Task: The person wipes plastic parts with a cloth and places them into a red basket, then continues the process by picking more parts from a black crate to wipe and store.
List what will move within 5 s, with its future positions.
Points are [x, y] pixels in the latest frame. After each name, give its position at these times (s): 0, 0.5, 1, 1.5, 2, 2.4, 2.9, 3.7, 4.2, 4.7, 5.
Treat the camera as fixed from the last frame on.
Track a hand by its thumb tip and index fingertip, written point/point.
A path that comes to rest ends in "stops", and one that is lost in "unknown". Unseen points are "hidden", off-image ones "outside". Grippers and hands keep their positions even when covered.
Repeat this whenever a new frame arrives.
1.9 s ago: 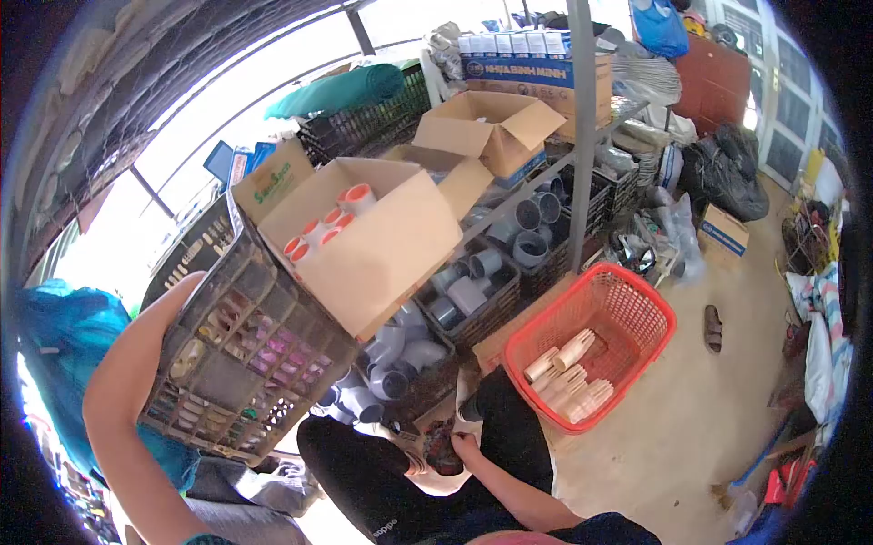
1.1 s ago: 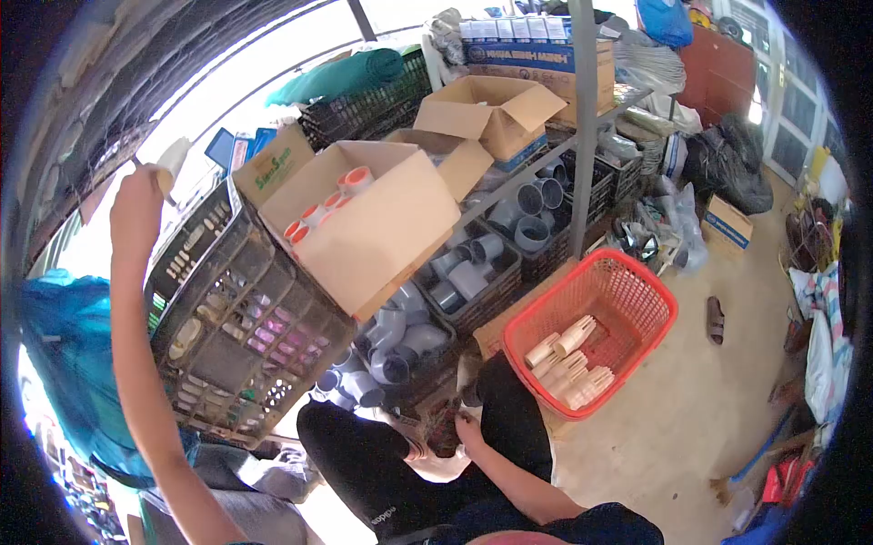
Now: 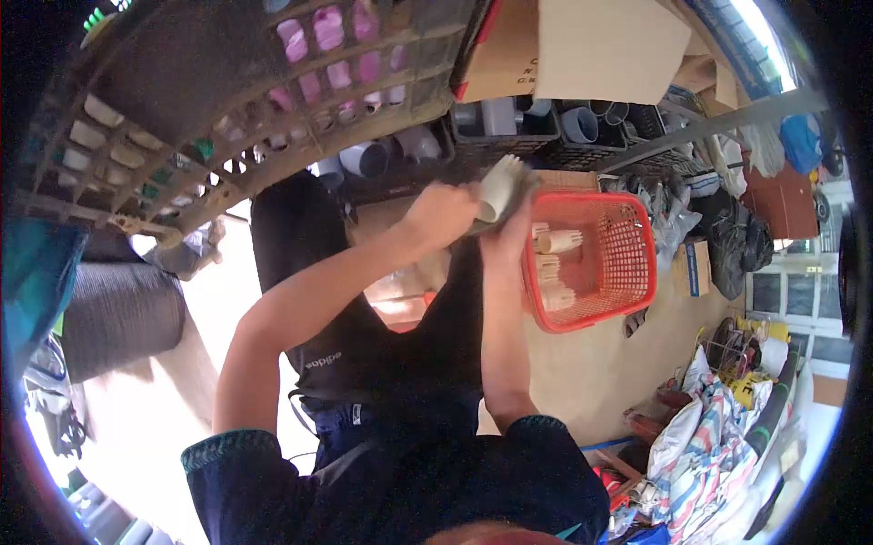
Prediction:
dark patterned cloth: [510, 204] [540, 223] [465, 204] [447, 186] [511, 274] [495, 262] [431, 261] [425, 267] [416, 264] [439, 257] [491, 268]
cream slotted plastic part: [498, 188] [533, 219] [475, 206] [471, 192] [603, 235] [551, 276] [545, 271] stops
left hand: [465, 210]/[471, 191] [458, 213]/[445, 210] [468, 174]/[482, 191] [469, 173]/[475, 175] [510, 232]/[489, 258] [495, 228]/[480, 252] [464, 211]/[449, 201] outside outside unknown
right hand: [526, 188]/[512, 171] [568, 224]/[545, 193] [514, 198]/[549, 198] [470, 214]/[489, 182] [601, 225]/[644, 241] [570, 275]/[579, 285] [444, 254]/[437, 245] [434, 253]/[425, 246] [418, 252]/[414, 242] [442, 253]/[440, 237] [485, 268]/[480, 245]

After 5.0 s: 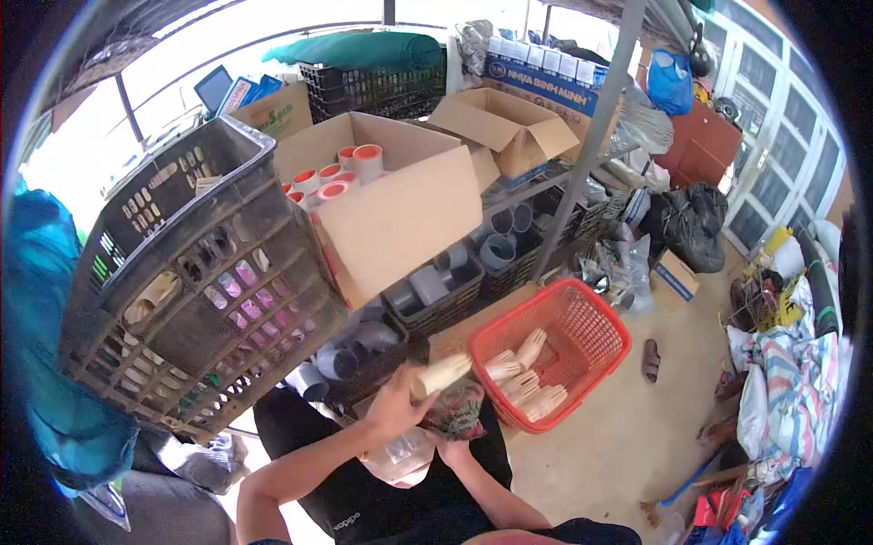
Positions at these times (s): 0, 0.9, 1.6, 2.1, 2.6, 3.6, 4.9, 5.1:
dark patterned cloth: [457, 409] [408, 371] [413, 375] [406, 373] [412, 394] [435, 406] [426, 429] [412, 451]
cream slotted plastic part: [442, 375] [439, 375] [429, 392] [420, 361] [407, 374] [490, 361] [515, 379] [515, 379]
left hand: [439, 399]/[423, 373] [431, 387]/[429, 416] [418, 376]/[420, 364] [421, 382]/[415, 363] [421, 377]/[405, 366] [438, 421]/[432, 393] [437, 429]/[424, 395] [375, 429]/[379, 400]
right hand: [451, 411]/[442, 396] [462, 367]/[437, 361] [436, 380]/[449, 360] [421, 387]/[428, 369] [406, 418]/[409, 397] [504, 354]/[497, 346] [426, 414]/[416, 407] [410, 427]/[391, 434]

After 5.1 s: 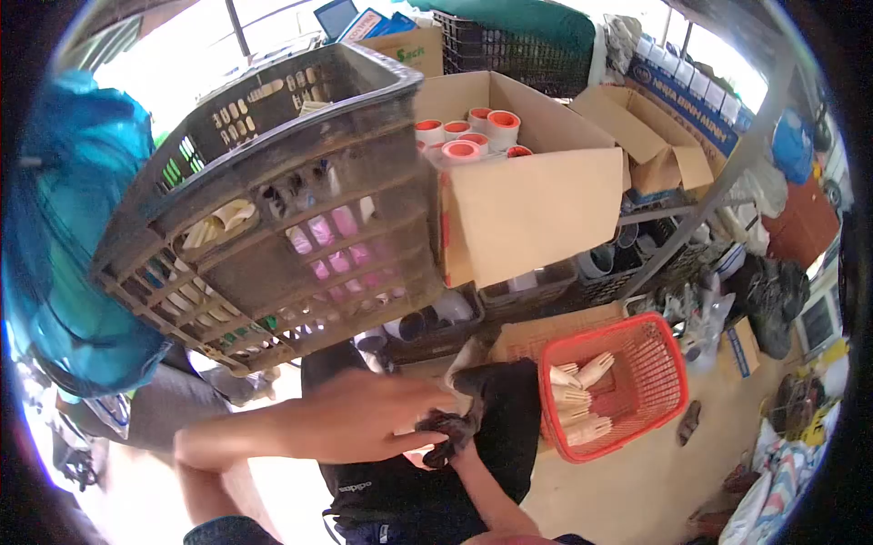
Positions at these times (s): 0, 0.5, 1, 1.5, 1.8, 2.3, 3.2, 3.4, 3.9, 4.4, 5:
dark patterned cloth: [447, 436] [444, 431] [443, 429] [470, 415] [486, 410] [486, 373] [494, 367] [487, 364] [479, 361] [512, 386] [477, 387]
cream slotted plastic part: hidden hidden hidden [520, 354] [475, 380] [486, 377] [488, 399] [484, 388] [486, 376] [475, 369] [587, 374]
left hand: [439, 434]/[454, 403] [264, 126]/[261, 117] [260, 99]/[264, 90] [489, 388]/[503, 352] [457, 401]/[456, 396] [470, 393]/[472, 356] [480, 360]/[493, 354] [487, 355]/[497, 363] [485, 359]/[486, 362] [485, 379]/[471, 349] [491, 415]/[485, 394]
right hand: [455, 413]/[433, 412] [444, 419]/[440, 415] [442, 417]/[441, 410] [476, 412]/[471, 403] [507, 396]/[493, 386] [499, 366]/[487, 363] [492, 376]/[496, 363] [495, 367]/[501, 358] [515, 361]/[501, 357] [530, 390]/[524, 377] [622, 360]/[617, 355]

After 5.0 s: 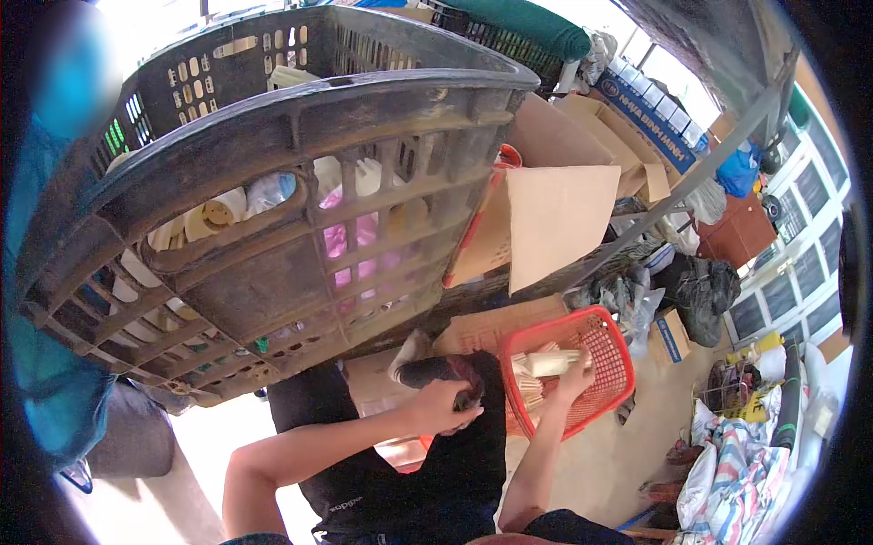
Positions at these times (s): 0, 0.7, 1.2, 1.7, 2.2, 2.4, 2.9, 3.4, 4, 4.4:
dark patterned cloth: [464, 386] [462, 387] [448, 386] [439, 414] [449, 370] [445, 373] hidden hidden hidden hidden
cream slotted plastic part: [550, 364] [537, 402] [534, 395] [530, 383] [532, 392] [533, 394] [691, 280] [360, 49] hidden hidden
left hand: [486, 413]/[469, 392] [478, 396]/[468, 384] [463, 388]/[444, 363] [441, 405]/[444, 390] [451, 404]/[457, 390] [451, 401]/[452, 389] [448, 410]/[454, 399] [445, 401]/[452, 394] [444, 407]/[453, 398] [438, 412]/[449, 399]
right hand: [585, 350]/[578, 346] [546, 390]/[553, 392] [530, 368]/[539, 363] [479, 382]/[461, 381] [521, 402]/[530, 384] [522, 404]/[534, 373] [673, 308]/[736, 243] [373, 94]/[340, 25] [360, 137]/[327, 105] [722, 249]/[712, 235]

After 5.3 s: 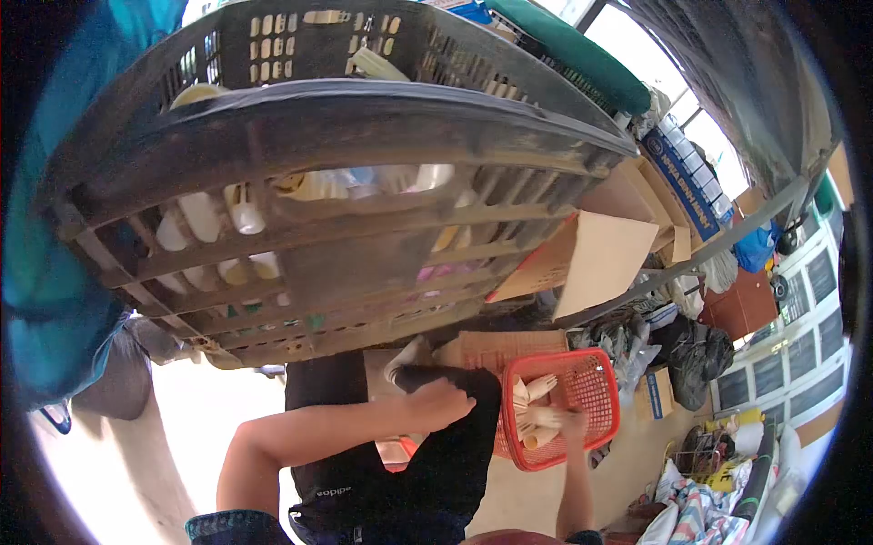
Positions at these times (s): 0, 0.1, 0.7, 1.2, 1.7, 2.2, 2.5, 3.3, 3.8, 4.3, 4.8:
cream slotted plastic part: hidden hidden hidden hidden hidden [518, 415] [513, 409] [762, 256] [502, 95] [414, 85] hidden
cream slotted plastic part: [546, 417] [608, 386] [452, 76] hidden hidden hidden hidden hidden hidden hidden hidden
left hand: [450, 413]/[458, 406] [453, 412]/[459, 406] [445, 399]/[450, 395] [447, 406]/[454, 401] [438, 404]/[452, 393] [429, 411]/[442, 400] [436, 409]/[451, 397] [438, 416]/[458, 404] [439, 410]/[450, 400] stops
right hand: [559, 410]/[563, 409] [635, 382]/[639, 384] [431, 37]/[441, 48] [444, 113]/[425, 84] [671, 61]/[656, 38] [516, 425]/[510, 433] [505, 424]/[506, 433] [769, 318]/[765, 311] [547, 102]/[520, 80] [526, 41]/[506, 74] [640, 374]/[639, 370]

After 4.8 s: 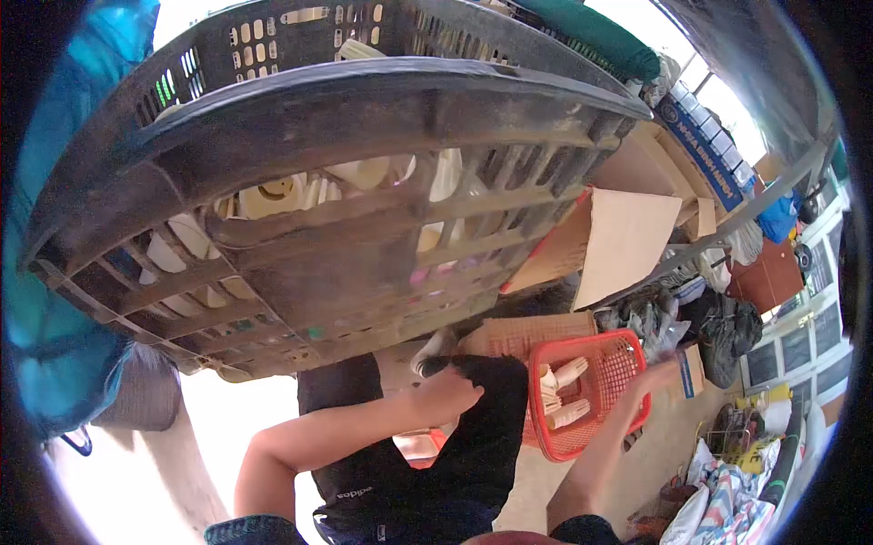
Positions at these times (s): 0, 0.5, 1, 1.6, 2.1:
cream slotted plastic part: [547, 379] [550, 373] [549, 382] [808, 179] [479, 58]
right hand: [670, 359]/[668, 353] [541, 388]/[555, 386] [549, 390]/[571, 381] [811, 225]/[838, 204] [465, 68]/[486, 56]

